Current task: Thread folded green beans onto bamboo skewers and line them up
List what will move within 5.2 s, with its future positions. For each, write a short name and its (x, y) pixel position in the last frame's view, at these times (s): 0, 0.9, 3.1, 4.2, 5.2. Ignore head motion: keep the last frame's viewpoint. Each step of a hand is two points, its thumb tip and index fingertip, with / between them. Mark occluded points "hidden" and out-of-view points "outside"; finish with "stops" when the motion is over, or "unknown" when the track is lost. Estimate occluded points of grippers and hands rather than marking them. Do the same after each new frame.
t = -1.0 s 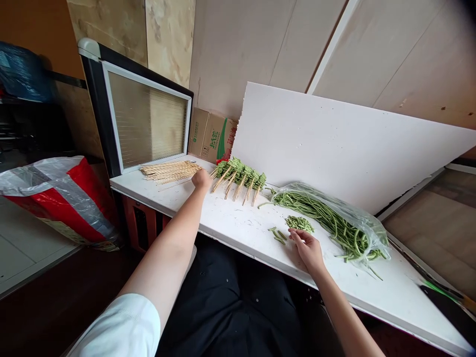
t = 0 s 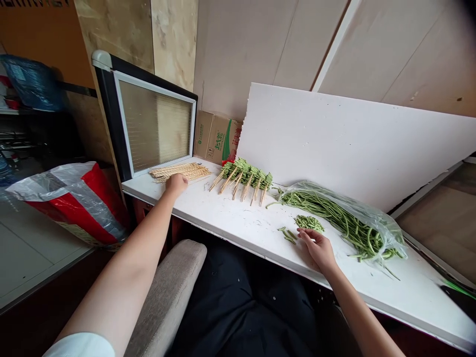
bamboo skewer: hidden hidden (157, 177) (237, 225) (274, 256)
short green bean piece: hidden hidden hidden (295, 236) (312, 229)
left hand: (189, 183)/(187, 183) (174, 185)/(174, 187) (163, 183)/(163, 180) (241, 239)/(240, 246) (256, 289)/(241, 303)
right hand: (300, 230)/(298, 232) (300, 231)/(298, 231) (302, 233)/(299, 233) (295, 235)/(294, 237) (318, 232)/(308, 228)

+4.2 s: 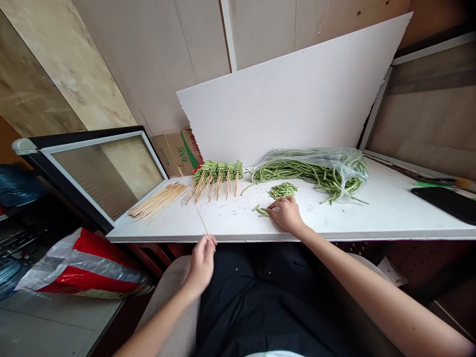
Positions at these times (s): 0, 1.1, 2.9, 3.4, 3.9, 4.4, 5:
bamboo skewer: (204, 225) (246, 236) hidden hidden (247, 240) stops
short green bean piece: (269, 208) (270, 197) (267, 204) stops
left hand: (211, 236)/(214, 242) (233, 273)/(229, 290) unknown
right hand: (267, 208)/(269, 209) (273, 198)/(270, 197) (271, 203)/(267, 204) (270, 203)/(266, 204) (269, 204)/(266, 207) (269, 204)/(272, 212) (267, 207)/(275, 216)

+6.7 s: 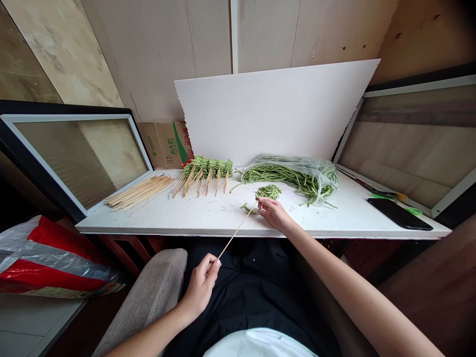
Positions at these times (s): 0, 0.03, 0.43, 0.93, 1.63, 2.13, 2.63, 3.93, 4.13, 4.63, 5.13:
bamboo skewer: (236, 233) (236, 233) (236, 233) (236, 235) (238, 238) (238, 240) (239, 242) (239, 246) stops
short green bean piece: (258, 199) (258, 199) (258, 200) (256, 200) (255, 201) (253, 202) (252, 204) (248, 207) stops
left hand: (219, 262)/(218, 271) (219, 262)/(218, 271) (220, 262)/(222, 272) (221, 264)/(222, 278) (226, 267)/(225, 282) (228, 270)/(227, 285) (231, 274)/(229, 290) (235, 283)/(231, 298) (236, 285)/(232, 299) stops
right hand: (261, 199)/(258, 201) (261, 199)/(258, 201) (260, 199)/(258, 201) (259, 200)/(257, 203) (257, 201)/(255, 205) (256, 202)/(254, 205) (255, 204)/(253, 207) (251, 206)/(250, 210) stops

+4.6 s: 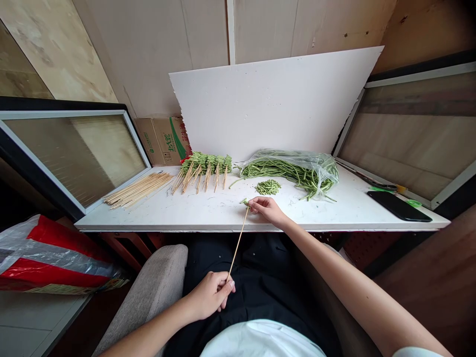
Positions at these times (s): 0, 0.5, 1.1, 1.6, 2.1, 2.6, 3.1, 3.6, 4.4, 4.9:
bamboo skewer: (239, 242) (238, 243) (237, 244) (236, 234) (236, 235) (234, 235) (233, 228) (234, 228) (232, 227) (231, 224)
short green bean piece: (248, 203) (247, 204) (247, 204) (252, 199) (251, 200) (246, 200) (248, 194) (248, 196) (244, 196) (235, 208)
left hand: (236, 281)/(232, 294) (237, 282)/(233, 295) (237, 282)/(233, 295) (227, 262)/(224, 270) (225, 262)/(222, 272) (222, 261)/(220, 271) (218, 255)/(218, 264) (218, 255)/(218, 265) (215, 252)/(215, 263) (213, 250)/(215, 262)
right hand: (250, 202)/(248, 206) (249, 202)/(248, 207) (249, 204)/(248, 208) (254, 197)/(252, 201) (252, 199)/(252, 204) (248, 196)/(248, 204) (250, 194)/(250, 198) (248, 196)/(249, 199) (246, 199)/(247, 200) (237, 211)/(236, 213)

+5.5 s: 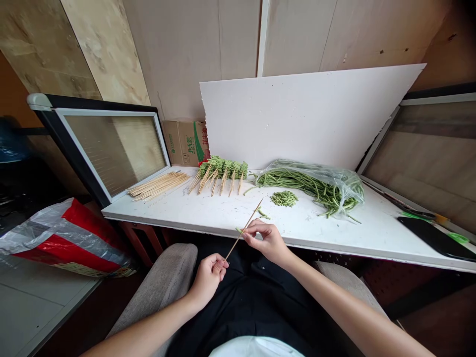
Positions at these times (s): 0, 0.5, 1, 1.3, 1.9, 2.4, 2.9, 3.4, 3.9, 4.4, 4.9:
short green bean piece: (240, 232) (231, 247) (232, 241) (236, 234) (239, 233) (237, 229) (240, 231) (239, 230) (239, 233) (241, 229) (244, 224)
right hand: (242, 235)/(240, 236) (233, 250)/(231, 251) (235, 242)/(233, 246) (239, 235)/(239, 241) (244, 229)/(239, 237) (262, 213)/(259, 210) (267, 215)/(267, 217) (245, 228)/(245, 231) (239, 236)/(243, 237) (242, 231)/(244, 233) (244, 227)/(248, 229)

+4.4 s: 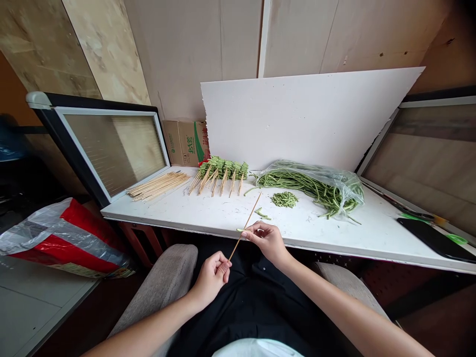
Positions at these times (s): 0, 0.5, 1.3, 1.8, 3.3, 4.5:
bamboo skewer: (245, 227) (245, 228) (241, 226) (242, 227) (253, 238) (252, 242)
short green bean piece: (242, 230) (245, 225) (242, 224) (243, 224) (255, 236) (256, 240)
short green bean piece: hidden hidden (266, 218) (270, 215) (278, 208) (275, 210)
right hand: (243, 232)/(245, 233) (246, 228)/(249, 230) (269, 211)/(267, 208) (269, 212)/(265, 213) (280, 209)/(278, 210) (276, 213)/(275, 215)

